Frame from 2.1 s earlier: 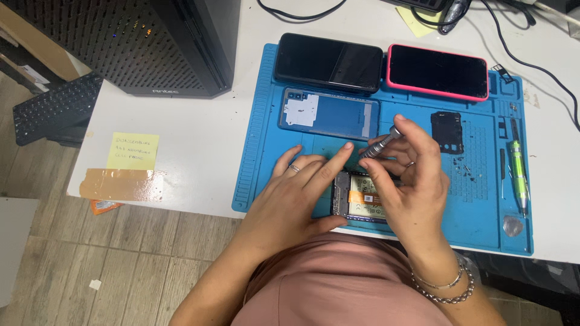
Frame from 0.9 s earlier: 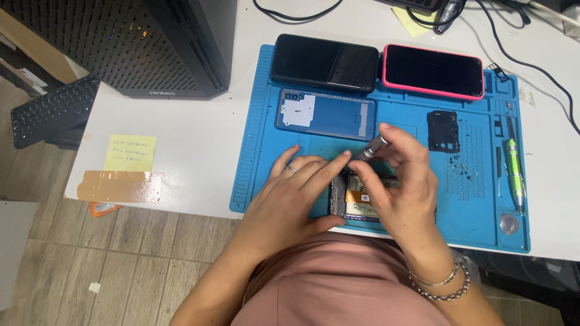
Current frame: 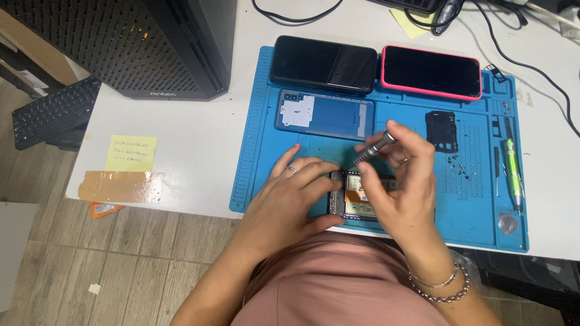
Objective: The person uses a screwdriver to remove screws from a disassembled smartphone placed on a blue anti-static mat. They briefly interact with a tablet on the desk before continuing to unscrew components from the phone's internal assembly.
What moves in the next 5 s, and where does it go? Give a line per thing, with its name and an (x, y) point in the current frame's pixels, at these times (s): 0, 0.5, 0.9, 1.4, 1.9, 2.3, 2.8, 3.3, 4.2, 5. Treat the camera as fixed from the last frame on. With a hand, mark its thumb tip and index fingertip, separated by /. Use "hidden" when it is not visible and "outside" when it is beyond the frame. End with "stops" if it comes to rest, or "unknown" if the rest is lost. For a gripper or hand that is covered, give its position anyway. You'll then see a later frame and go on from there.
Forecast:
gray metal precision screwdriver: (372, 150) (361, 155) (362, 153) (364, 154) (364, 154) (370, 154) (363, 153) (368, 152) (385, 152) (395, 157)
left hand: (344, 223)/(340, 188) (343, 223)/(340, 190) (344, 222)/(340, 191) (343, 223)/(339, 190) (343, 224)/(339, 191) (343, 223)/(340, 191) (344, 222)/(342, 190) (343, 224)/(343, 190) (310, 165)/(307, 143) (338, 161)/(330, 167)
right hand: (355, 165)/(391, 126) (366, 166)/(372, 133) (366, 164)/(377, 128) (347, 168)/(377, 134) (353, 168)/(378, 129) (366, 167)/(387, 133) (362, 167)/(376, 132) (353, 167)/(390, 129) (365, 166)/(409, 132) (374, 172)/(420, 137)

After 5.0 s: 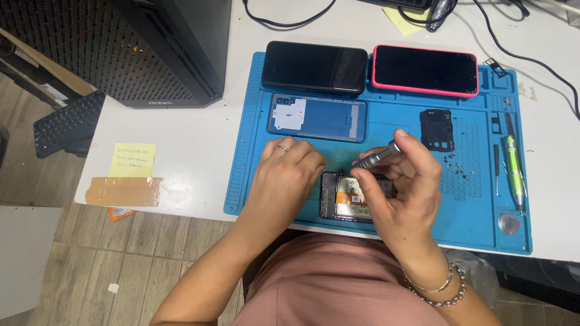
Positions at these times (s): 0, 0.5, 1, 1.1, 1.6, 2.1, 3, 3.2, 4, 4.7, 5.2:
gray metal precision screwdriver: (377, 158) (384, 159) (383, 159) (384, 159) (377, 159) (359, 164) (349, 169) (347, 169) (347, 172) (350, 171) (360, 166)
left hand: (325, 162)/(318, 169) (328, 172)/(324, 172) (338, 188)/(333, 190) (338, 188)/(332, 189) (328, 193)/(333, 191) (325, 198)/(326, 196) (324, 199)/(324, 198) stops
right hand: (357, 172)/(400, 137) (363, 173)/(410, 138) (362, 172)/(409, 138) (362, 172)/(408, 138) (357, 176)/(400, 139) (342, 181)/(376, 139) (343, 183)/(362, 142) (352, 180)/(355, 147) (348, 185)/(356, 153) (352, 182)/(359, 151) (343, 182)/(376, 143)

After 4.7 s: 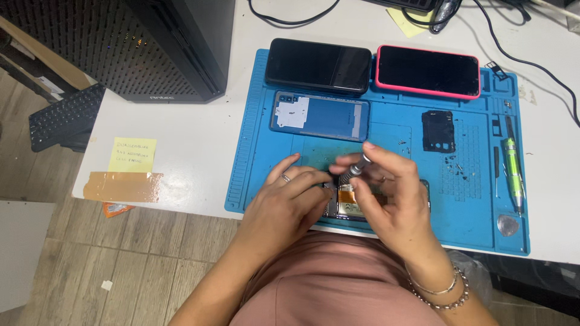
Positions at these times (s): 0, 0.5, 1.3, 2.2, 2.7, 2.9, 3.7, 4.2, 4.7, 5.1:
right hand: (357, 180)/(365, 150) (348, 181)/(382, 142) (336, 185)/(367, 145) (367, 186)/(380, 153) (365, 179)/(363, 147) (367, 178)/(366, 143) (365, 182)/(359, 163) (370, 181)/(373, 146) (351, 185)/(363, 149) (352, 181)/(368, 145)

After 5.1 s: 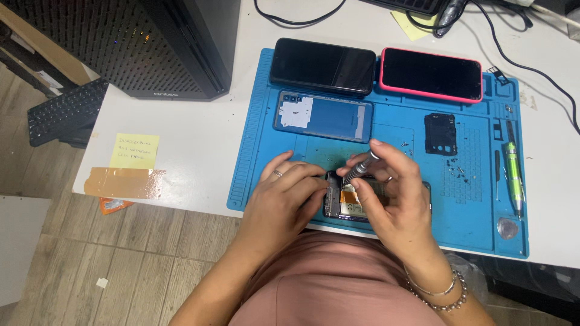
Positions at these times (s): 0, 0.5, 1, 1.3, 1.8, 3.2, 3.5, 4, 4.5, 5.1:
right hand: (355, 181)/(373, 146) (356, 181)/(373, 147) (357, 181)/(373, 145) (348, 185)/(360, 149) (345, 186)/(363, 145) (356, 180)/(378, 140) (354, 179)/(376, 140) stops

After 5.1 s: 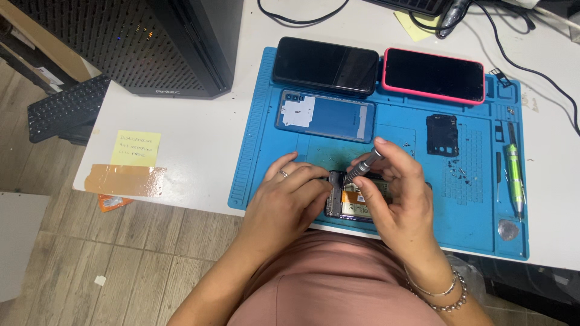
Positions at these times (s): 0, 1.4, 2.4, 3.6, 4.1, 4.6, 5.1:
gray metal precision screwdriver: (362, 168) (373, 185) (370, 178) (370, 178) (368, 178) (368, 178) (363, 176)
right hand: (358, 180)/(378, 143) (364, 198)/(400, 178) (364, 193)/(394, 161) (366, 192)/(398, 162) (365, 193)/(390, 163) (366, 193)/(390, 163) (360, 188)/(383, 159)

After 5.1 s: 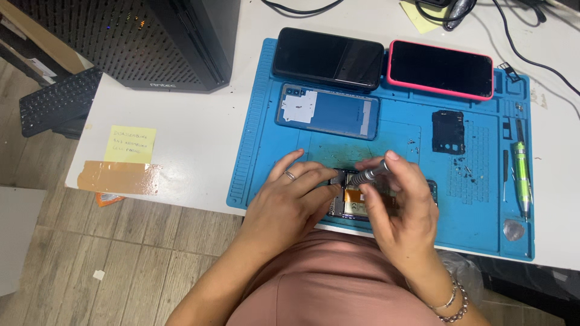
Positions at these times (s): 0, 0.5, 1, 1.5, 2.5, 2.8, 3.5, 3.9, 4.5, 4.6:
right hand: (363, 187)/(389, 158) (357, 192)/(386, 156) (371, 185)/(384, 154) (366, 184)/(383, 152) (347, 193)/(376, 161) (356, 187)/(375, 159) (367, 184)/(378, 154) (350, 186)/(378, 151) (357, 185)/(391, 148) (356, 184)/(389, 148)

